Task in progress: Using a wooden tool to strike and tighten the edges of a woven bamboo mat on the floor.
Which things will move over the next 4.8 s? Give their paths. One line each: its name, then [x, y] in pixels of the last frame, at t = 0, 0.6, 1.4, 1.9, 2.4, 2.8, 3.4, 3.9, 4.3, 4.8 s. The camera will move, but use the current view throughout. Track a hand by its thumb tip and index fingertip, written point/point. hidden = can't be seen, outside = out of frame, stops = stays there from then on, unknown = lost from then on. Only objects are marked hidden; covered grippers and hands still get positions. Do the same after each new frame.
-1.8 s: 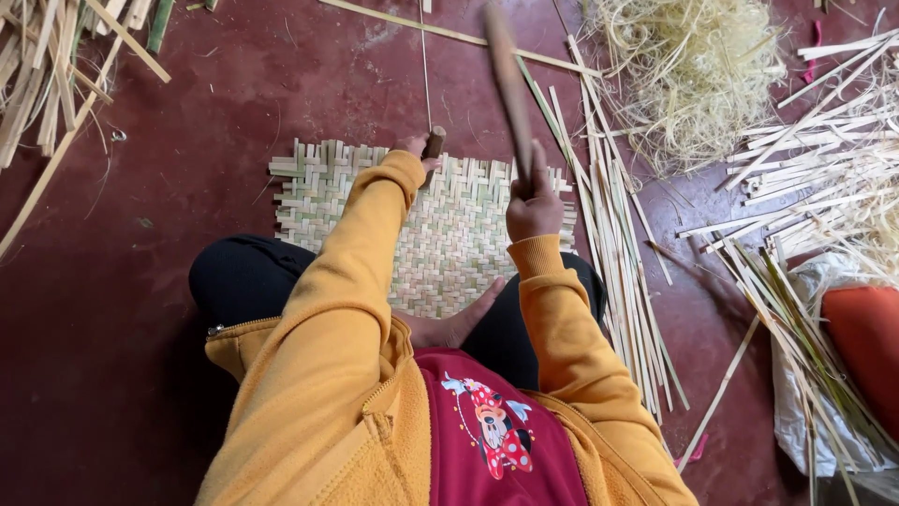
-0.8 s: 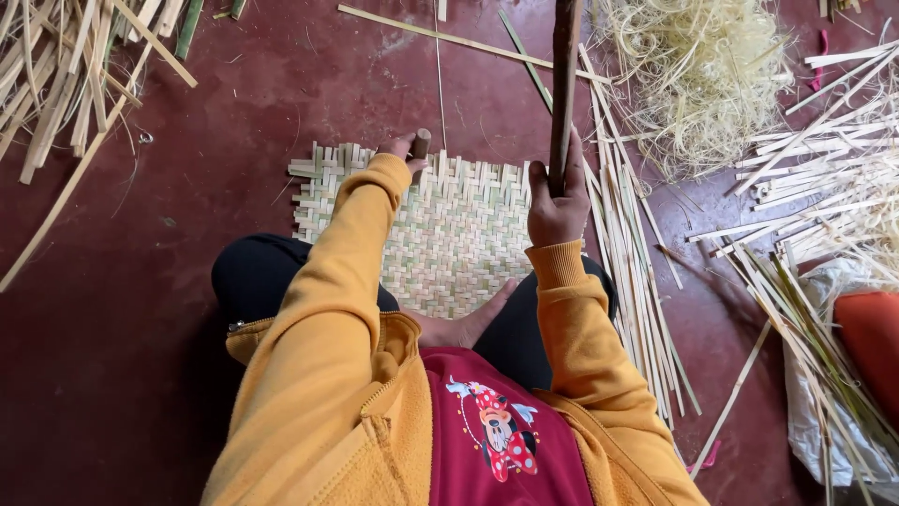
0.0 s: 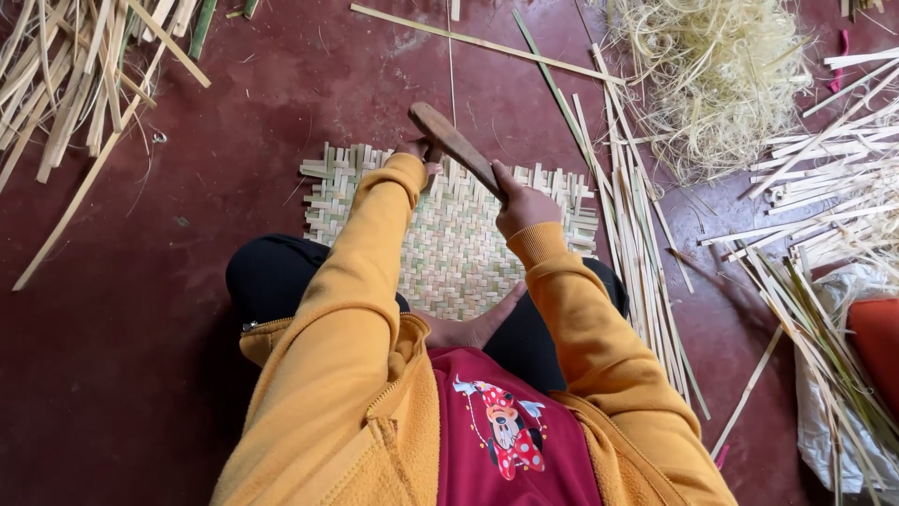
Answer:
long wooden beater stick: [461, 150] [553, 71] [480, 107] [464, 127] [490, 81] [422, 148] [457, 79] [417, 145] [536, 202] [480, 241]
short wooden peg: [431, 159] [405, 143] [412, 150] [400, 148] [386, 150] [388, 149] [360, 148] [364, 154] [358, 167] [382, 187]
left hand: [442, 170]/[429, 146] [416, 162]/[405, 136] [420, 166]/[409, 145] [410, 166]/[395, 139] [396, 170]/[382, 150] [406, 168]/[382, 153] [359, 170]/[359, 142] [371, 169]/[353, 152] [373, 168]/[356, 165] [396, 198]/[380, 189]
right hand: [506, 193]/[497, 161] [533, 156]/[571, 114] [489, 197]/[486, 157] [490, 205]/[495, 157] [479, 169]/[505, 119] [473, 194]/[468, 147] [457, 163]/[480, 106] [468, 202]/[461, 160] [515, 261]/[518, 273] [477, 284]/[491, 272]

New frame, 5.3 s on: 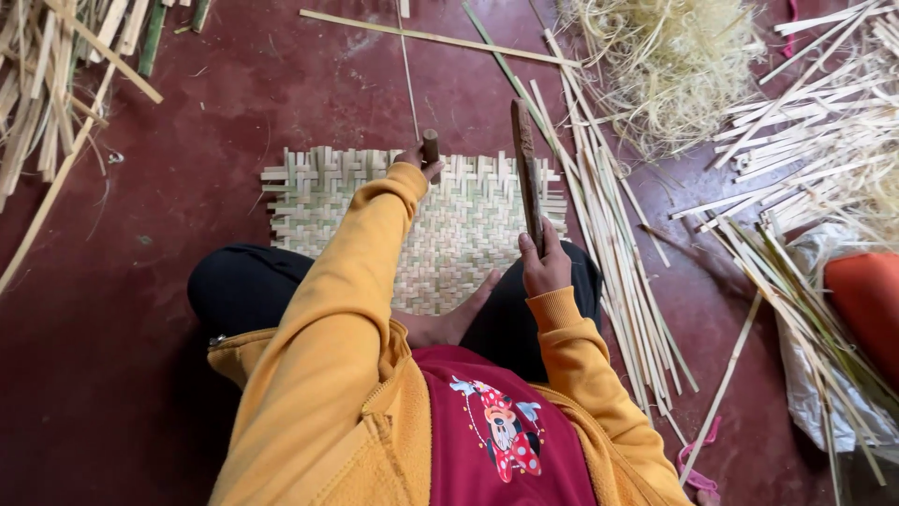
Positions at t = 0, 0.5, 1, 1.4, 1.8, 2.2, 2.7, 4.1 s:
long wooden beater stick: [528, 177] [578, 72] [469, 137] [574, 69] [621, 65] [506, 95] [504, 130] [510, 154]
short wooden peg: [431, 152] [437, 152] [439, 153] [449, 150] [453, 158] [456, 159] [455, 159] [481, 172]
left hand: [441, 167]/[427, 151] [445, 174]/[431, 152] [445, 177]/[431, 159] [462, 169]/[444, 162] [454, 182]/[447, 160] [462, 184]/[448, 166] [461, 183]/[449, 161] [483, 191]/[473, 168]
right hand: [517, 230]/[539, 213] [544, 145]/[580, 112] [506, 188]/[509, 151] [551, 153]/[578, 113] [580, 137]/[611, 89] [530, 194]/[520, 156] [539, 200]/[539, 158] [552, 213]/[553, 170]

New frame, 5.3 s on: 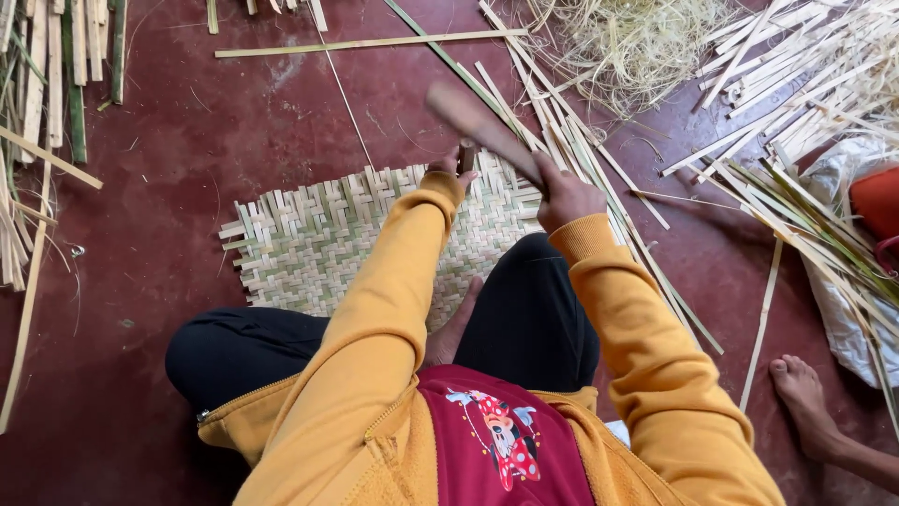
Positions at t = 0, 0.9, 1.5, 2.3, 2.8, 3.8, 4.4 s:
long wooden beater stick: [489, 134] [611, 58] [573, 73] [726, 68] [552, 117] [394, 224] [384, 252]
short wooden peg: [466, 159] [480, 151] [482, 149] [508, 145] [506, 150] [259, 250] [268, 246]
left hand: [474, 174]/[462, 160] [491, 165]/[477, 147] [499, 160]/[481, 153] [517, 164]/[503, 150] [514, 169]/[500, 151] [257, 239]/[256, 244] [264, 236]/[257, 240]
right hand: [546, 198]/[539, 156] [589, 152]/[602, 96] [595, 179]/[610, 131] [657, 160]/[726, 112] [575, 208]/[592, 161] [418, 297]/[427, 269] [410, 294]/[423, 290]

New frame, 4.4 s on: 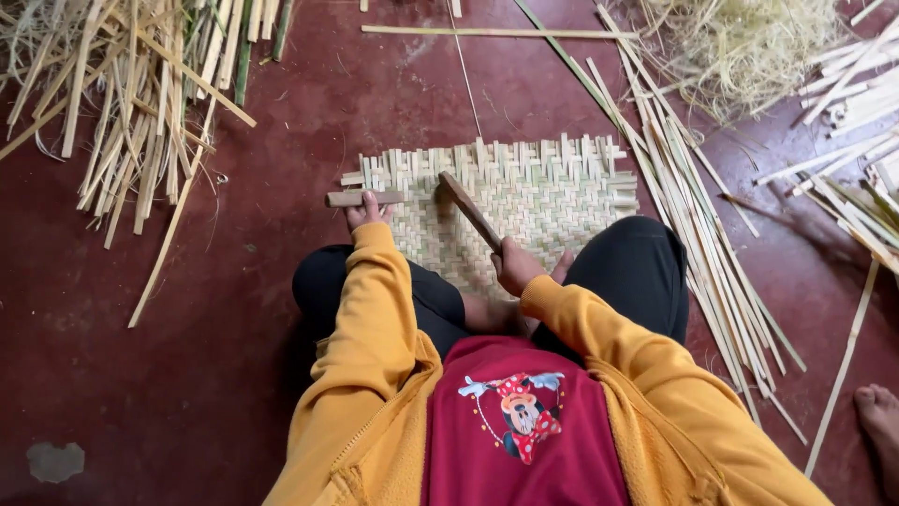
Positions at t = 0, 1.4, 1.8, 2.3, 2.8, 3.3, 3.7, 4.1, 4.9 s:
long wooden beater stick: [472, 214] [495, 164] [569, 170] [561, 193] [500, 185] [476, 180] [454, 190] [414, 208] [423, 204]
short wooden peg: [365, 198] [384, 204] [385, 211] [387, 206] [383, 207] [387, 203] [337, 201] [292, 202] [320, 193]
left hand: [365, 187]/[356, 192] [386, 194]/[375, 197] [391, 198]/[379, 202] [390, 199]/[379, 203] [388, 199]/[378, 202] [398, 200]/[385, 199] [347, 191]/[336, 188] [308, 190]/[292, 187] [333, 183]/[321, 182]
right hand: [491, 255]/[502, 254] [500, 225]/[511, 224] [539, 226]/[556, 219] [533, 238]/[549, 238] [499, 237]/[512, 239] [490, 235]/[499, 228] [480, 240]/[487, 228] [441, 247]/[454, 251] [446, 250]/[463, 253]

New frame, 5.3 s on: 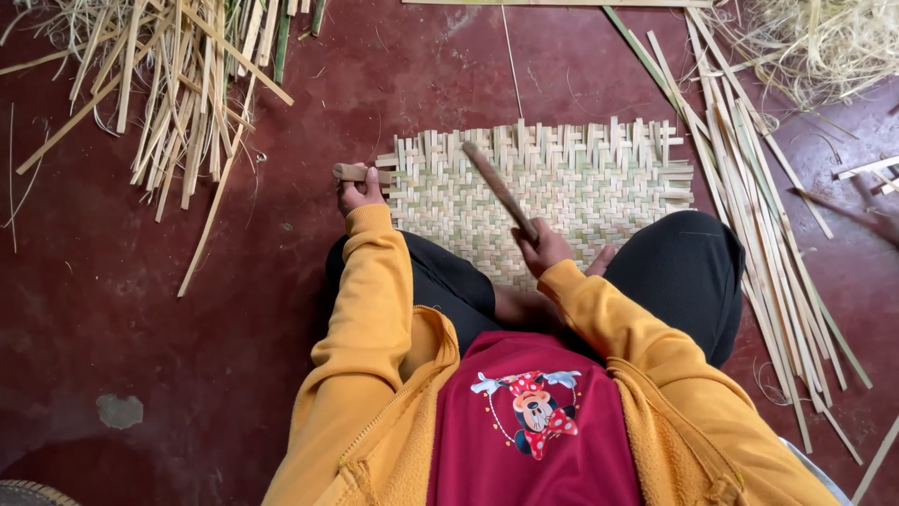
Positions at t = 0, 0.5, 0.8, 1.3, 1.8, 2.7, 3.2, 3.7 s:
long wooden beater stick: [500, 191] [502, 202] [502, 207] [473, 118] [436, 92] [433, 104] [451, 51] hidden
short wooden peg: [360, 173] [379, 167] [394, 142] [404, 123] [406, 124] [402, 129] [418, 126] [431, 131]
left hand: [373, 164]/[361, 161] [395, 166]/[375, 156] [408, 150]/[390, 140] [418, 134]/[398, 114] [421, 136]/[407, 123] [400, 117]/[395, 126] [424, 143]/[417, 118] [435, 146]/[426, 120]
right hand: [509, 234]/[526, 237] [519, 247]/[534, 250] [512, 248]/[532, 253] [502, 173]/[519, 171] [482, 120]/[482, 110] [495, 137]/[480, 109] [476, 107]/[481, 93] [517, 56]/[514, 77]

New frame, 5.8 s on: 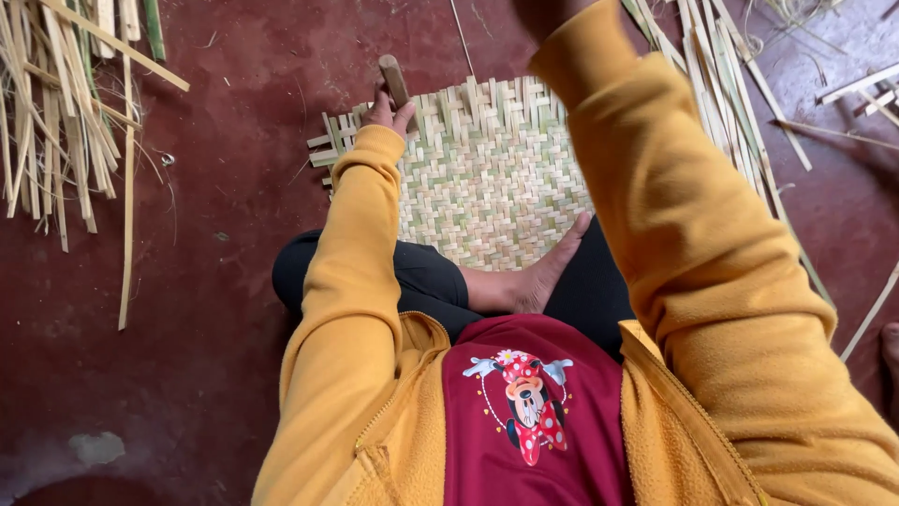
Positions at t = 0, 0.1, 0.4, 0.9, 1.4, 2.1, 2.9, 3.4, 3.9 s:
long wooden beater stick: hidden hidden [409, 56] [535, 1] [429, 16] outside [453, 27] [474, 18] [494, 9]
short wooden peg: [398, 89] [394, 83] [398, 92] [403, 89] [423, 77] [423, 100] [438, 93] [444, 92] [456, 89]
left hand: [410, 107]/[383, 80] [408, 105]/[385, 77] [411, 109]/[390, 81] [420, 104]/[399, 87] [435, 103]/[417, 75] [441, 114]/[414, 94] [450, 111]/[434, 86] [460, 110]/[435, 84] [467, 111]/[451, 83]

